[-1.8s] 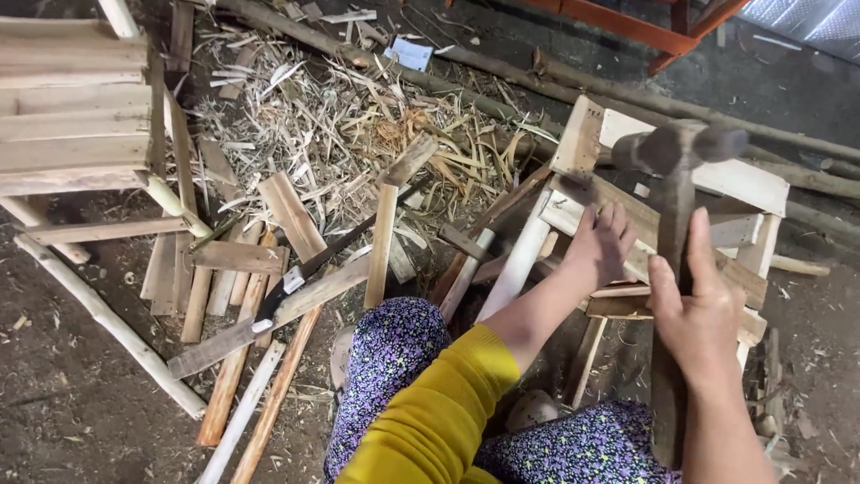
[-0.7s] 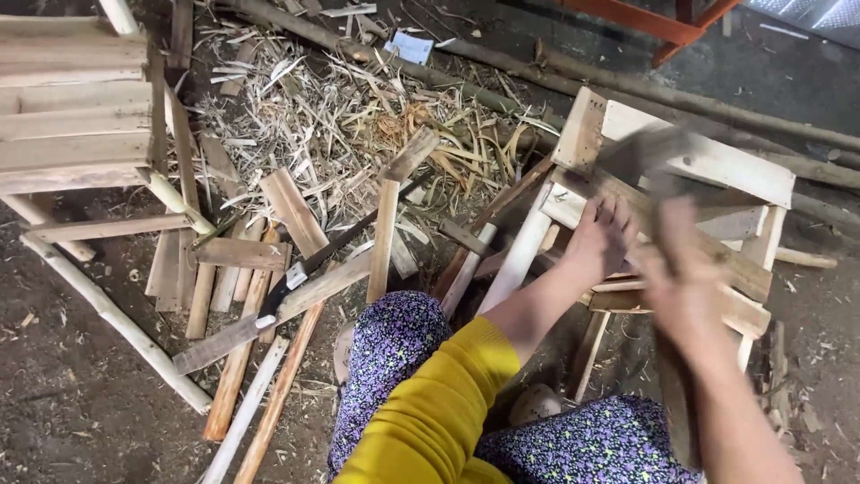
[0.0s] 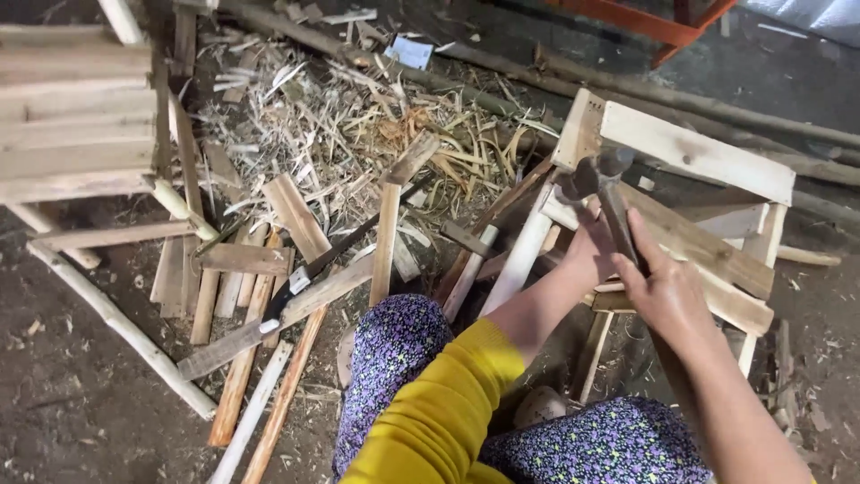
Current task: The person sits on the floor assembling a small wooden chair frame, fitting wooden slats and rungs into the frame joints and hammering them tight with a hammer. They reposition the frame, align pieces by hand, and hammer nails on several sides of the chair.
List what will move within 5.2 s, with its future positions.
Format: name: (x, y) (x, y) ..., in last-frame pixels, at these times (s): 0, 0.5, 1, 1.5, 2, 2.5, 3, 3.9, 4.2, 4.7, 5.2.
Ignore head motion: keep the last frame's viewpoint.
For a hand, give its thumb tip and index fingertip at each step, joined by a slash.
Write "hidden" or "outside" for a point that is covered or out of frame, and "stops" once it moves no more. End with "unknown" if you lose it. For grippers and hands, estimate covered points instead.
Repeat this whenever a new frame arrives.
hammer with wooden handle: (638, 262) (634, 262) (664, 399) (517, 411) (505, 437) hidden hidden hidden hidden (523, 417) (523, 417)
pale flat wooden slat: (679, 273) (671, 265) (651, 259) (648, 254) (656, 256) (666, 265) (681, 264) (699, 285) (674, 311) (633, 311) (622, 292)
left hand: (633, 263)/(628, 217) (626, 233)/(623, 215) (623, 266)/(633, 212) (542, 188)/(548, 202) (562, 206)/(571, 202) (568, 202)/(562, 198) (561, 203)/(562, 182) (772, 256)/(752, 167) (714, 230)/(696, 167) (641, 191)/(644, 170) (596, 175)/(602, 156)
right hand: (623, 262)/(634, 206) (619, 266)/(636, 210) (657, 411)/(673, 369) (509, 399)/(510, 371) (486, 389)/(489, 379) (464, 384)/(461, 373) (612, 335)/(617, 308) (701, 316)/(711, 267) (646, 314)/(628, 283) (629, 307)/(609, 279) (628, 304)/(611, 274)

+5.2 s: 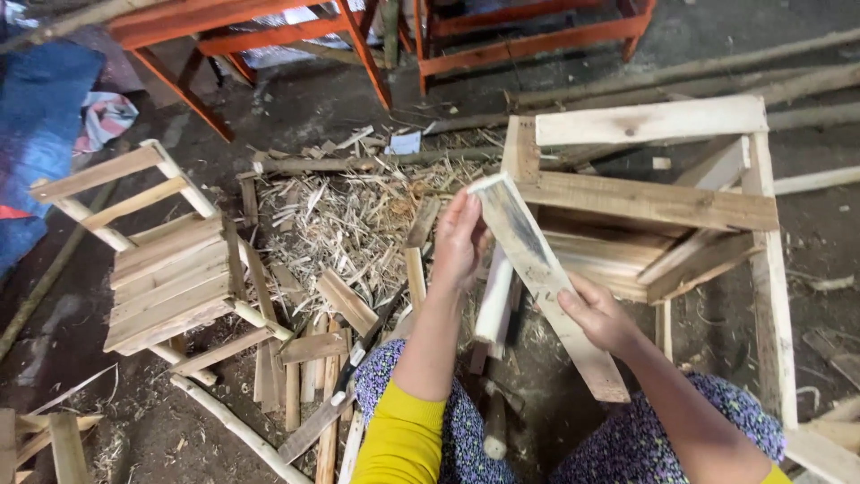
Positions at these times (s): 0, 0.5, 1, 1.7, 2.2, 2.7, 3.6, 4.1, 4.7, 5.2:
hammer with wooden handle: (496, 419) (496, 419) (496, 419) (496, 419) (496, 419) (482, 431) (553, 439) (615, 377) (541, 387) (524, 409)
pale flat wooden slat: (547, 285) (548, 291) (546, 265) (560, 267) (451, 254) (345, 248) (291, 302) (299, 282) (314, 255) (284, 276)
left hand: (470, 202)/(478, 185) (472, 206)/(487, 184) (466, 206)/(496, 187) (488, 232)/(510, 179) (449, 231)/(467, 245) (326, 255)/(328, 238) (411, 252)/(392, 270) (439, 252)/(410, 253) (446, 245)/(436, 243) (425, 287)/(409, 296)
right hand: (560, 294)/(542, 272) (551, 309)/(544, 282) (553, 300)/(566, 262) (547, 294)/(583, 244) (523, 328)/(559, 285) (479, 409)/(489, 400) (544, 396)/(541, 400) (603, 371)/(588, 337) (523, 377)/(511, 345) (511, 436)/(490, 380)

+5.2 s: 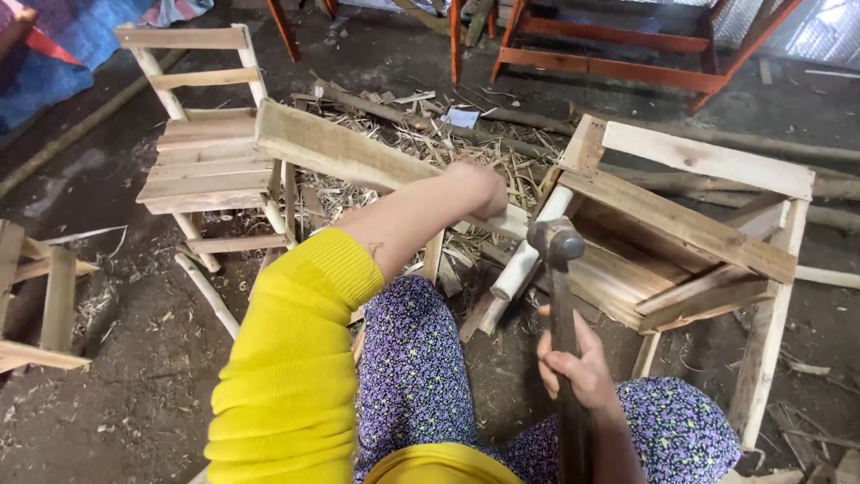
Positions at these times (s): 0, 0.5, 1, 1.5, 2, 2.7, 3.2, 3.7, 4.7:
hammer with wooden handle: (564, 336) (553, 324) (558, 332) (557, 324) (564, 327) (591, 344) (568, 344) (574, 346) (520, 364)
pale flat wooden slat: (383, 168) (381, 175) (374, 175) (383, 183) (367, 178) (384, 205) (419, 297) (477, 355) (429, 284)
left hand: (499, 218)/(481, 223) (490, 225)/(474, 229) (484, 211)/(474, 211) (478, 237)/(473, 228) (478, 217)/(463, 218) (488, 167)/(472, 180) (499, 253)/(489, 266) (549, 316)/(534, 285) (440, 294)/(447, 274)
right hand: (544, 356)/(540, 306) (539, 338)/(538, 295) (545, 340)/(541, 300) (541, 329)/(537, 292) (547, 340)/(545, 296) (569, 368)/(571, 329) (545, 363)/(545, 299) (557, 365)/(544, 310) (519, 401)/(514, 347)

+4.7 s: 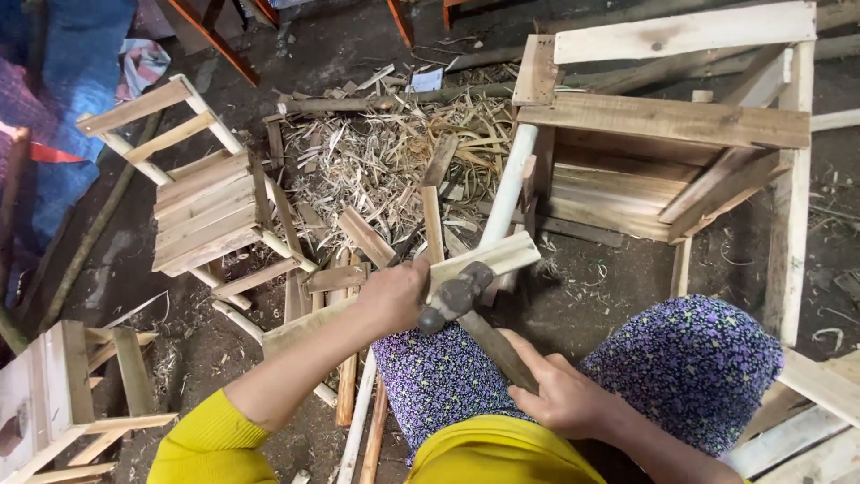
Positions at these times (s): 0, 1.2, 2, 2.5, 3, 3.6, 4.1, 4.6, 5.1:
hammer with wooden handle: (504, 356) (514, 348) (537, 327) (555, 340) (517, 358) (585, 319) (538, 334) (521, 355) (547, 321)
pale flat wooden slat: (400, 296) (410, 300) (406, 298) (388, 296) (401, 295) (380, 295) (410, 295) (401, 296) (415, 300)
left hand: (415, 302)/(417, 279) (441, 304)/(422, 287) (422, 308)/(424, 277) (409, 305)/(409, 283) (417, 304)/(418, 277) (398, 307)/(393, 284) (424, 312)/(426, 281) (418, 305)/(420, 282) (430, 317)/(427, 287)
right hand: (517, 391)/(504, 333) (521, 379)/(509, 311) (538, 359)/(532, 291) (555, 373)/(547, 308) (527, 392)/(511, 329) (574, 340)/(576, 279) (540, 372)/(529, 307) (535, 393)/(517, 324) (545, 356)/(538, 290)

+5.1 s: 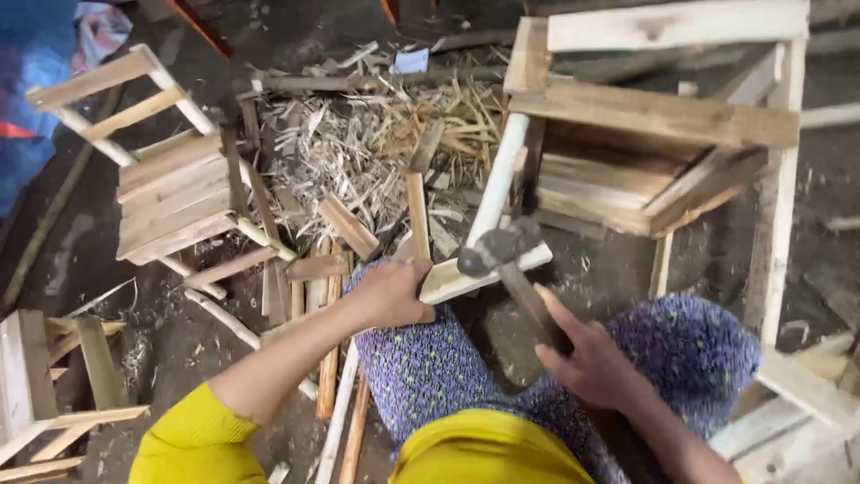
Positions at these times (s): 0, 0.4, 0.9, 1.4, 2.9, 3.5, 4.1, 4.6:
hammer with wooden handle: (544, 320) (573, 344) (522, 342) (516, 372) (528, 358) (528, 358) hidden hidden
pale flat wooden slat: (407, 296) (410, 237) (509, 190) (529, 194) (685, 163) (657, 171) (427, 269) (415, 335)
left hand: (423, 315)/(420, 282) (434, 214)/(416, 190) (500, 174)/(486, 161) (503, 174)/(496, 172) (505, 118)/(516, 131) (515, 124)/(523, 128) (400, 226)/(375, 194) (422, 318)/(419, 305)
right hand: (542, 355)/(535, 287) (583, 391)/(583, 342) (520, 355)/(527, 333) (515, 369)/(513, 352) (767, 170)/(755, 154) (726, 199)/(730, 187) (432, 365)/(459, 312) (447, 331)/(435, 333)

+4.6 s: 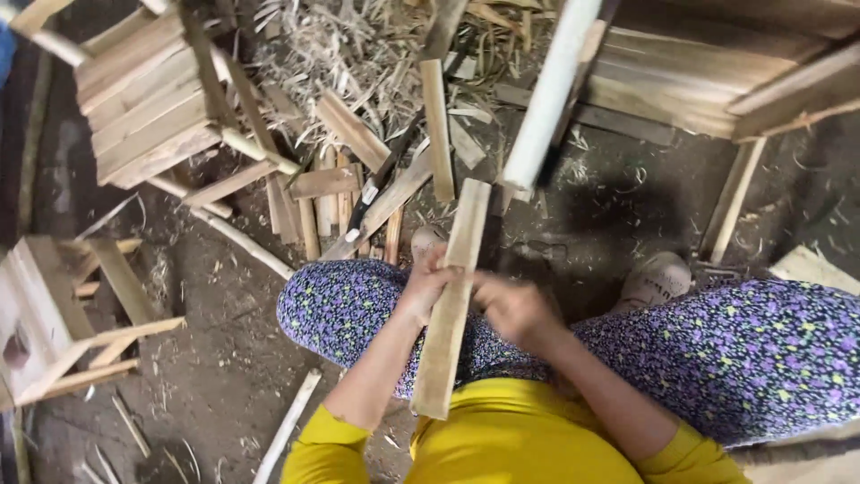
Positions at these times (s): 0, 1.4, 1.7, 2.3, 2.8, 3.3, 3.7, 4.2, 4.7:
hammer with wooden handle: hidden (566, 268) (567, 269) (560, 272) (562, 272) (569, 268) (560, 255) (557, 253) (550, 255)
pale flat wooden slat: (451, 296) (541, 248) (576, 265) (569, 244) (573, 240) (568, 238) (525, 235) stops
left hand: (457, 268)/(452, 249) (538, 223)/(536, 217) (602, 304)/(592, 278) (571, 229)/(570, 203) (573, 219)/(571, 195) (553, 221)/(556, 223) (473, 229)/(483, 244) (464, 225)/(478, 236) (480, 228)/(493, 239)
right hand: (492, 302)/(477, 305) (566, 288)/(585, 274) (565, 299)/(586, 279) (566, 294)/(579, 271) (561, 302)/(581, 281) (567, 296)/(588, 270) (565, 280)/(580, 259) (558, 275)/(572, 257) (553, 275)/(568, 255)

